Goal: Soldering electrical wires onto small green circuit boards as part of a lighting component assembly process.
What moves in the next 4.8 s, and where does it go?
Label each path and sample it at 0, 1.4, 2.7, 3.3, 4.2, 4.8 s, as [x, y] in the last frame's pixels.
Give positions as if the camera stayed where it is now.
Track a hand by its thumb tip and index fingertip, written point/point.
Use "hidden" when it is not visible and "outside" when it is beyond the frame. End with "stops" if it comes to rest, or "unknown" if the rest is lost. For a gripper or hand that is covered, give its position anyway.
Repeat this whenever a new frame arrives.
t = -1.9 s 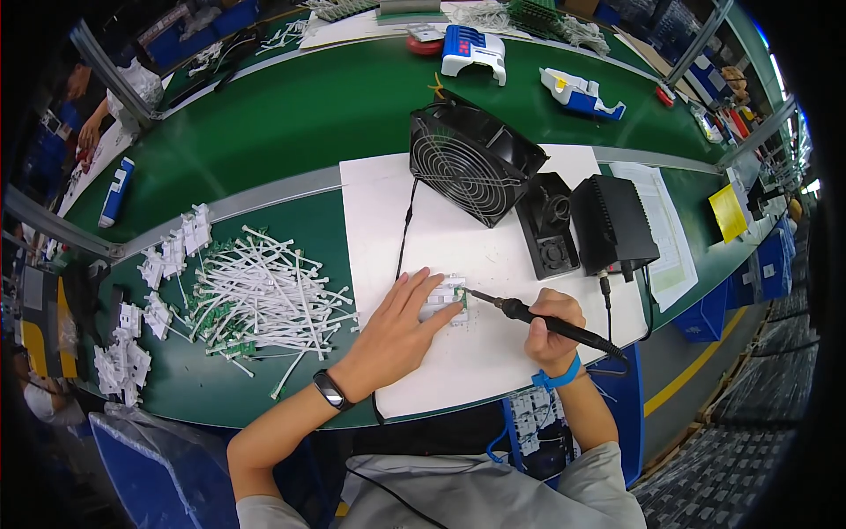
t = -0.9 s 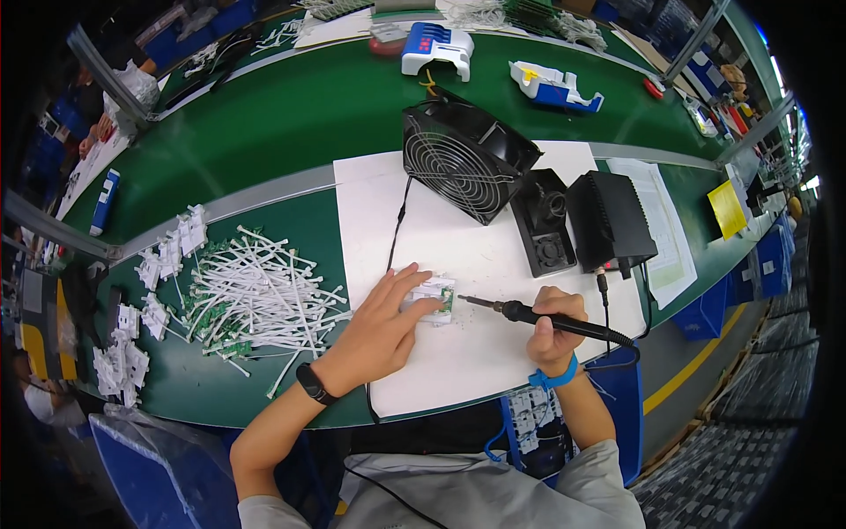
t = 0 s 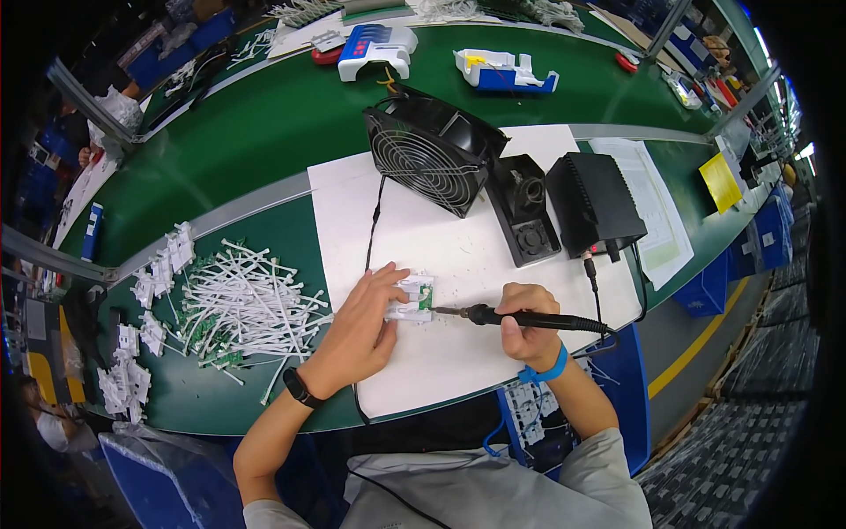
black soldering iron: [509, 317] [531, 276] [513, 300] [523, 295] [527, 297] [573, 207]
white plastic housing with green board: [412, 298] [436, 284] [442, 285] [443, 285] stops
left hand: [387, 323]/[403, 300] [438, 319]/[431, 287] [438, 326]/[433, 297] stops
right hand: [497, 319]/[505, 306] [534, 279]/[541, 269] [509, 296]/[520, 291] [529, 289]/[532, 285] [537, 289]/[539, 289] [572, 197]/[573, 203]

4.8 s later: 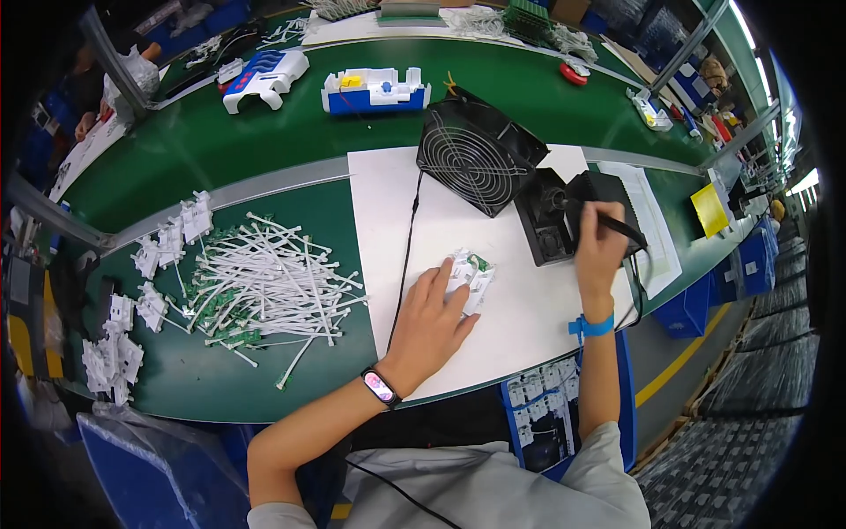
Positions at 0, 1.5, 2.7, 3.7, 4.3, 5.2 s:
black soldering iron: [592, 214] [572, 206] stops
white plastic housing with green board: [469, 279] [164, 335] [170, 339] stops
white plastic housing: [119, 313] [119, 313] [111, 276] [181, 250] [209, 272] [253, 299]
small green circuit board with white wire: hidden hidden [169, 237] [248, 220] [250, 231] [282, 247]
left hand: [470, 315]/[462, 289] [168, 322]/[149, 327] [131, 277]/[93, 263] [181, 258]/[180, 199] [213, 291]/[212, 212] [255, 326]/[259, 240]
right hand: [591, 207]/[590, 212] [415, 352]/[406, 338] [163, 231]/[169, 229] [245, 209]/[241, 221] [257, 229]/[265, 240] [278, 246]/[289, 263]

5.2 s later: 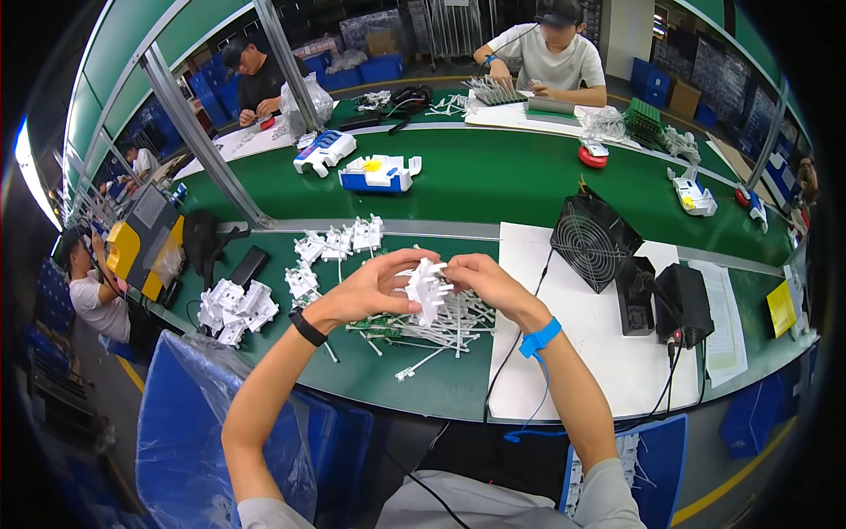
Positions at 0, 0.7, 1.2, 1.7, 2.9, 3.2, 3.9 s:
black soldering iron: [656, 287] [656, 287] [656, 287] [656, 287] [678, 329] [638, 336] [623, 344]
white plastic housing: [427, 290] [428, 295] [445, 291] [523, 264] [567, 317] [567, 323] [560, 319]
small green circuit board with white wire: [444, 271] [444, 277] [455, 276] [516, 254] [572, 317] [573, 320] [568, 323]
left hand: [419, 310]/[436, 258] [423, 314]/[437, 265] [441, 314]/[452, 251] [503, 253]/[505, 231] [565, 329]/[568, 302] [556, 340]/[563, 306] [548, 344]/[565, 328]
right hand: [443, 270]/[445, 285] [442, 275]/[441, 285] [455, 278]/[457, 282] [533, 271]/[539, 255] [674, 320]/[675, 324] [639, 331]/[641, 336] [617, 343]/[623, 342]

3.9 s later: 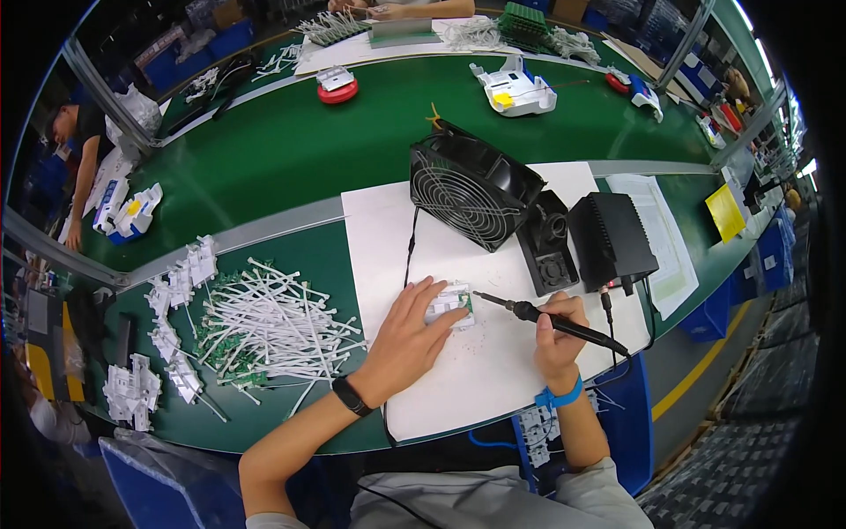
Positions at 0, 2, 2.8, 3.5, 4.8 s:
white plastic housing: [451, 305] [448, 303] [462, 291] [471, 298] [472, 296]
small green circuit board with white wire: [464, 302] [463, 304] [472, 278] [478, 280] [479, 280]
left hand: [445, 333]/[461, 310] [437, 330]/[462, 304] [464, 321]/[458, 288] [477, 338]/[469, 305] [473, 338]/[467, 306]
right hand: [536, 314]/[543, 310] [529, 327]/[537, 324] [561, 313]/[566, 310] [533, 312]/[540, 307] [560, 302]/[560, 305]

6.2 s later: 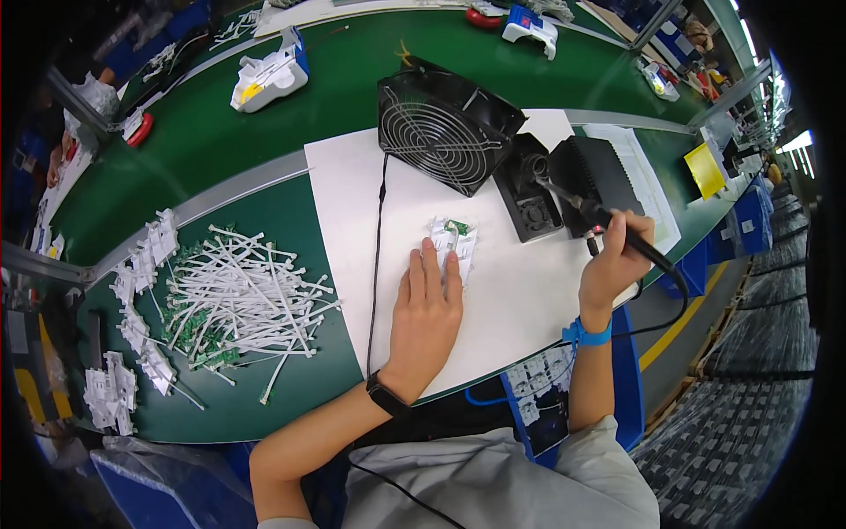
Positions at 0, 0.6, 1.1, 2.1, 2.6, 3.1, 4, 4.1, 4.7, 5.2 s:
black soldering iron: [608, 221] [563, 165] [562, 176] stops
white plastic housing: hidden [449, 243] [439, 247] [131, 319] stops
white plastic housing: hidden hidden [117, 386] [117, 386] [109, 383] [108, 385] [110, 357] [117, 368] [121, 386] [135, 413]
small green circuit board with white wire: hidden hidden hidden hidden hidden [176, 311] [147, 312] [139, 321] [184, 278] [212, 297]
right hand: [616, 212]/[611, 218] [545, 164]/[550, 155] [558, 224]/[571, 193] [510, 272]/[501, 263] [219, 386]/[202, 375] [192, 323]/[183, 318] [122, 258]/[107, 237] [117, 269]/[94, 245] [196, 267]/[189, 258] [221, 297]/[210, 291]

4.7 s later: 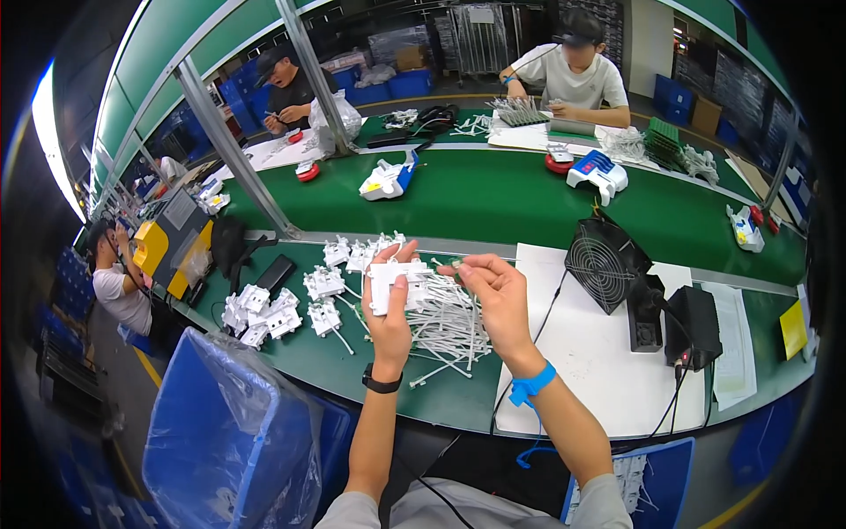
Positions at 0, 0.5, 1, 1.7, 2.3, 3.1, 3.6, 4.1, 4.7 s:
black soldering iron: [665, 308] [665, 308] [665, 308] [665, 308] [665, 308] [655, 365] [633, 375] [629, 377] [635, 383]
white plastic housing: [399, 284] [426, 292] [428, 304] [493, 322] [547, 325] [581, 351] stops
small green circuit board with white wire: [451, 268] [459, 287] [455, 308] [500, 307] [549, 308] [587, 348] [581, 358] stops
left hand: [401, 277]/[395, 248] [423, 285]/[417, 258] [425, 295]/[422, 268] [498, 312]/[501, 288] [551, 316]/[546, 292] [578, 360]/[583, 323] [555, 373]/[576, 360] stops
right hand: [464, 266]/[458, 261] [465, 289]/[457, 285] [459, 300]/[443, 298] [527, 314]/[526, 305] [620, 336]/[618, 337] [657, 354]/[658, 359] [634, 365]/[637, 370] [628, 367]/[633, 370] [635, 372]/[639, 375]

